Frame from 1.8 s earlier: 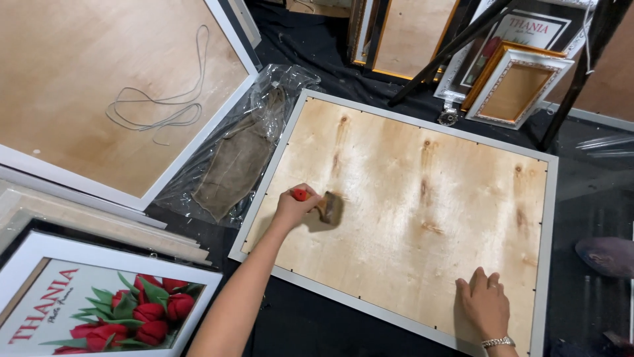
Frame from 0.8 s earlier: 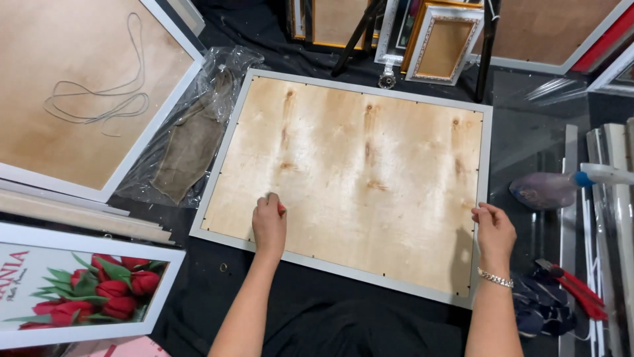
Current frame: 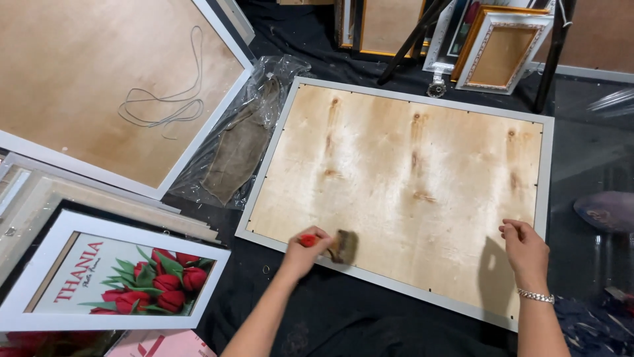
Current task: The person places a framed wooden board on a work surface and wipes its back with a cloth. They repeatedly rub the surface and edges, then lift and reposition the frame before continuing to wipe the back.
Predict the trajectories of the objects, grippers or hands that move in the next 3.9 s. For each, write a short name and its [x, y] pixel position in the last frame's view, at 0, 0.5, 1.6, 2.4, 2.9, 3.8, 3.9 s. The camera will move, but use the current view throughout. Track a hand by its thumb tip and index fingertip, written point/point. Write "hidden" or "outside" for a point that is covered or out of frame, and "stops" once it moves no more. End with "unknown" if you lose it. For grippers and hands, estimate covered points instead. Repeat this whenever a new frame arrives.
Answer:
red-handled paintbrush: [332, 245] [329, 195] [287, 133] [269, 84] [295, 82] [238, 204] [239, 207]
left hand: [330, 241]/[328, 243] [333, 191]/[327, 196] [290, 134]/[283, 131] [277, 98]/[275, 93] [296, 85]/[298, 83] [241, 209]/[240, 208] [242, 214]/[241, 213]
right hand: [511, 226]/[502, 224] [491, 232]/[487, 232] [482, 234]/[499, 227] [462, 235]/[474, 225] [472, 225]/[489, 217] [481, 235]/[499, 228] [481, 235]/[499, 228]

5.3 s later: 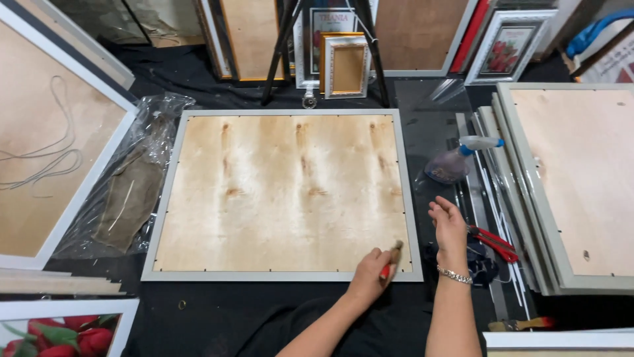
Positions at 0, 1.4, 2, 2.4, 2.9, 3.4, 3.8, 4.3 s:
red-handled paintbrush: [392, 259] [401, 138] [405, 153] [415, 229] [405, 257] [382, 208] [375, 136] [370, 106]
left hand: [390, 264]/[389, 262] [405, 144]/[404, 134] [408, 154]/[406, 154] [412, 220]/[408, 224] [405, 252]/[400, 255] [384, 212]/[379, 215] [373, 134]/[374, 134] [375, 109]/[373, 107]
right hand: [437, 208]/[436, 198] [448, 183]/[439, 178] [447, 182]/[439, 177] [449, 184]/[441, 179] [443, 185]/[435, 181] [413, 198]/[412, 192] [388, 208]/[405, 196] [387, 209]/[404, 196]

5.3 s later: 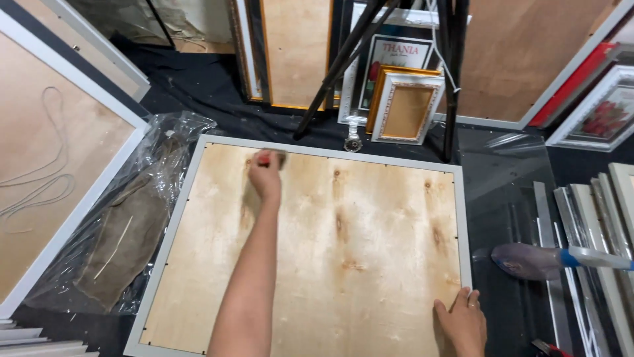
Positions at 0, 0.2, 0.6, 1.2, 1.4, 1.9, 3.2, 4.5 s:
red-handled paintbrush: [271, 159] [313, 160] [246, 150] [178, 152] [251, 143] [212, 170] [344, 296] [393, 334]
left hand: [275, 155]/[273, 155] [309, 158]/[308, 155] [241, 148]/[242, 153] [196, 151]/[195, 151] [246, 144]/[251, 139] [207, 174]/[211, 171] [334, 295]/[340, 291] outside/[397, 335]
right hand: [438, 298]/[467, 289] [438, 293]/[469, 289] [434, 294]/[470, 291] [432, 293]/[468, 289] [430, 293]/[467, 289] [431, 289]/[465, 285] [439, 296]/[462, 280] [376, 343]/[383, 315]

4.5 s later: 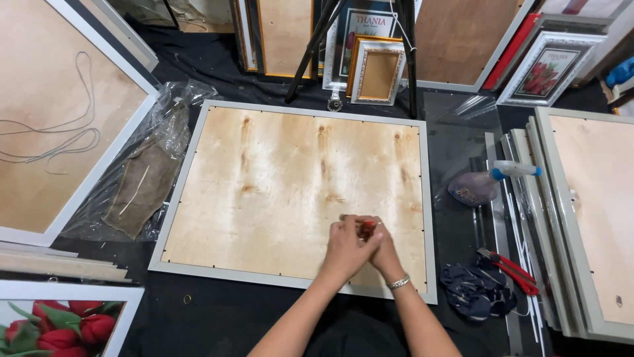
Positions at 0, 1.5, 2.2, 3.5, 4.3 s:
red-handled paintbrush: [361, 227] [375, 217] [334, 187] [363, 130] [343, 137]
left hand: [380, 241]/[363, 226] [292, 258]/[271, 234] [283, 248]/[265, 226] [284, 245]/[266, 223] [280, 243]/[259, 222]
right hand: [348, 237]/[355, 220] [369, 226]/[369, 207] [340, 195]/[334, 185] [364, 136]/[362, 130] [325, 149]/[337, 135]

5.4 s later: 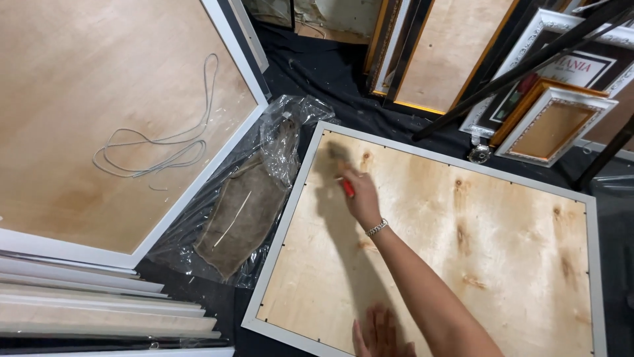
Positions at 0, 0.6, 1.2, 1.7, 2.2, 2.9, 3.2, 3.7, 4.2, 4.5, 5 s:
red-handled paintbrush: [343, 171] [346, 243] [358, 275] [307, 353] outside outside outside outside outside outside outside
left hand: [411, 341]/[387, 310] [405, 342]/[388, 313] [304, 317]/[306, 302] outside/[234, 347] outside/[240, 344] [315, 322]/[310, 320] [366, 339]/[357, 332] outside/[390, 338] outside/[417, 344] outside outside
right hand: [348, 187]/[339, 180] [332, 263]/[335, 247] [350, 261]/[346, 254] [306, 327]/[298, 320] outside/[291, 349] outside outside outside outside outside [570, 324]/[566, 318]

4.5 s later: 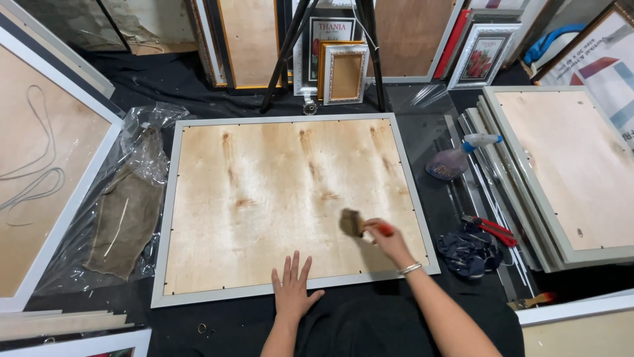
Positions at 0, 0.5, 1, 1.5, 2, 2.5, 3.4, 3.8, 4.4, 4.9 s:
red-handled paintbrush: [364, 225] [379, 183] [428, 195] [449, 210] [446, 200] [446, 200] [446, 200] [446, 200] hidden hidden
large gray frame with knotty plywood back: [292, 200] [292, 200] [292, 200] [292, 200] [294, 195] [294, 193] [301, 213] [297, 213] [298, 202] [315, 228]
left hand: [325, 291]/[311, 255] [329, 274]/[315, 245] [329, 276]/[314, 245] [306, 264]/[302, 253] [165, 247]/[154, 242] [166, 235]/[153, 243] [149, 252]/[163, 267] [129, 267]/[145, 271] [102, 279]/[116, 280] [64, 245]/[88, 253]
right hand: [371, 229]/[367, 226] [381, 193]/[379, 190] [433, 221]/[423, 212] [445, 226]/[444, 224] [421, 211]/[432, 208] [415, 207]/[425, 210] [433, 191]/[432, 217] [441, 190]/[438, 199] [499, 92]/[483, 105] [532, 122]/[527, 141]

